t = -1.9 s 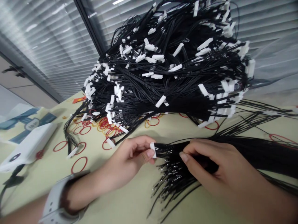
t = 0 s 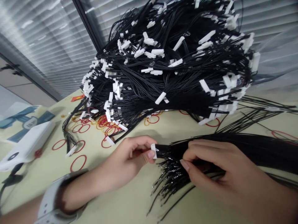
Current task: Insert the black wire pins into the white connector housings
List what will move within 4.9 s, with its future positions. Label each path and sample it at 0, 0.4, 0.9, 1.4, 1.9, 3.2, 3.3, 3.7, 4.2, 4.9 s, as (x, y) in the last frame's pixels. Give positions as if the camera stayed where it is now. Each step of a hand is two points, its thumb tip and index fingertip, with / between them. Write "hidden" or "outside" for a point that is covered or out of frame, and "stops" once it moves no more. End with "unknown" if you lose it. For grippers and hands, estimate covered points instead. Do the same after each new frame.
white connector housing with black wires: (154, 151) (157, 156) (158, 156) (158, 158) (160, 161) (159, 159) (159, 157) (156, 152) (158, 157) (160, 158)
left hand: (157, 152)/(160, 157) (160, 157)/(162, 163) (162, 157)/(163, 164) (161, 157)/(163, 165) (162, 162)/(166, 167) (162, 160)/(166, 166) (163, 156)/(165, 163) (161, 153)/(164, 158) (163, 156)/(165, 161) (165, 159)/(164, 167)
right hand: (188, 159)/(191, 172) (181, 158)/(182, 164) (180, 156)/(178, 166) (177, 158)/(174, 166) (177, 157)/(174, 165) (175, 158)/(175, 167) (176, 157)/(174, 163) (185, 157)/(175, 153) (182, 157)/(179, 163) (182, 158)/(178, 165)

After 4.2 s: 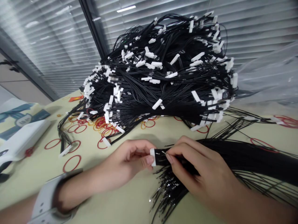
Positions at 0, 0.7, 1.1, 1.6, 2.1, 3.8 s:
white connector housing with black wires: (153, 157) (154, 158) (156, 161) (155, 169) (158, 174) (160, 174)
single black wire with metal pin: (166, 154) (166, 157) (167, 158) (165, 168) (164, 170) hidden
left hand: (157, 157)/(158, 162) (159, 159)/(158, 167) (160, 163)/(160, 170) (160, 167)/(159, 173) (161, 174)/(162, 182) (159, 174)/(163, 184)
right hand: (174, 158)/(172, 164) (174, 159)/(170, 166) (175, 160)/(171, 168) (180, 165)/(171, 177) (181, 172)/(174, 184) (178, 174)/(171, 180)

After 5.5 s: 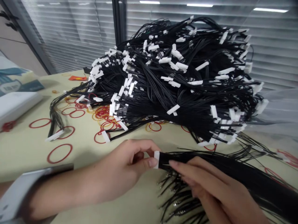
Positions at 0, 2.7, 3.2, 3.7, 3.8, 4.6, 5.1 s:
white connector housing with black wires: (157, 159) (157, 161) (156, 161) (156, 171) (155, 171) (162, 174) (168, 173)
left hand: (156, 159)/(159, 164) (160, 159)/(161, 167) (161, 159)/(160, 166) (155, 169)/(154, 162) (155, 170)/(153, 162) (166, 176)/(165, 187) (168, 174)/(170, 173)

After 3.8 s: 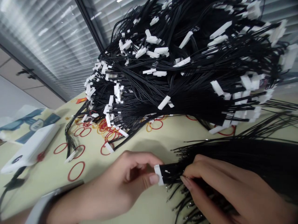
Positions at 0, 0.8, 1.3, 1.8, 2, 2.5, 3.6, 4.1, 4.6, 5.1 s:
white connector housing with black wires: (159, 175) (162, 180) (168, 178) (156, 158) (160, 167) (163, 172) (158, 165) (157, 164) (159, 168) (163, 178)
single black wire with metal pin: hidden hidden hidden hidden hidden hidden hidden (181, 177) (175, 175) (173, 180)
left hand: (157, 175)/(157, 165) (165, 182)/(169, 193) (167, 180)/(172, 177) (158, 157)/(161, 158) (161, 166)/(165, 164) (165, 171)/(166, 171) (160, 164)/(162, 164) (160, 164)/(161, 164) (161, 169)/(164, 165) (168, 180)/(169, 175)
right hand: (194, 178)/(186, 184) (199, 188)/(193, 196) (204, 183)/(190, 184) (200, 185)/(175, 170) (199, 176)/(178, 159) (201, 177)/(182, 163) (196, 185)/(192, 192) (188, 173)/(186, 183) (196, 178)/(180, 181) (188, 184)/(184, 194)

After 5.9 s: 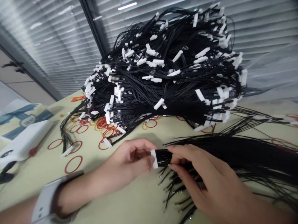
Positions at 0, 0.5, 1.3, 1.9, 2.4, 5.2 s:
white connector housing with black wires: (154, 159) (159, 166) (209, 83) (219, 68) (251, 55) hidden
left hand: (156, 158)/(159, 158) (162, 167)/(163, 168) (216, 151)/(223, 107) (219, 116)/(214, 128) (224, 176)/(214, 152) (235, 179)/(236, 166)
right hand: (180, 163)/(168, 152) (182, 169)/(164, 162) (205, 99)/(193, 119) (236, 72)/(192, 93) (259, 65)/(206, 93) (283, 135)/(269, 128)

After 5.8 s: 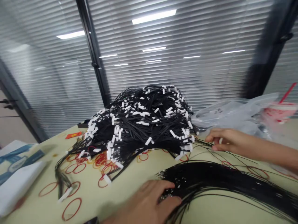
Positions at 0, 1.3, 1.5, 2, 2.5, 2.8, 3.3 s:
small bunch of black wire harnesses: hidden (140, 120) (147, 109) (137, 142) (165, 145) (178, 137) (167, 125)
right hand: (210, 145)/(210, 147) (141, 116)/(144, 117) (151, 96)/(152, 96) (144, 127)/(153, 133) (210, 133)/(216, 151) (220, 130)/(220, 147) (203, 126)/(199, 125)

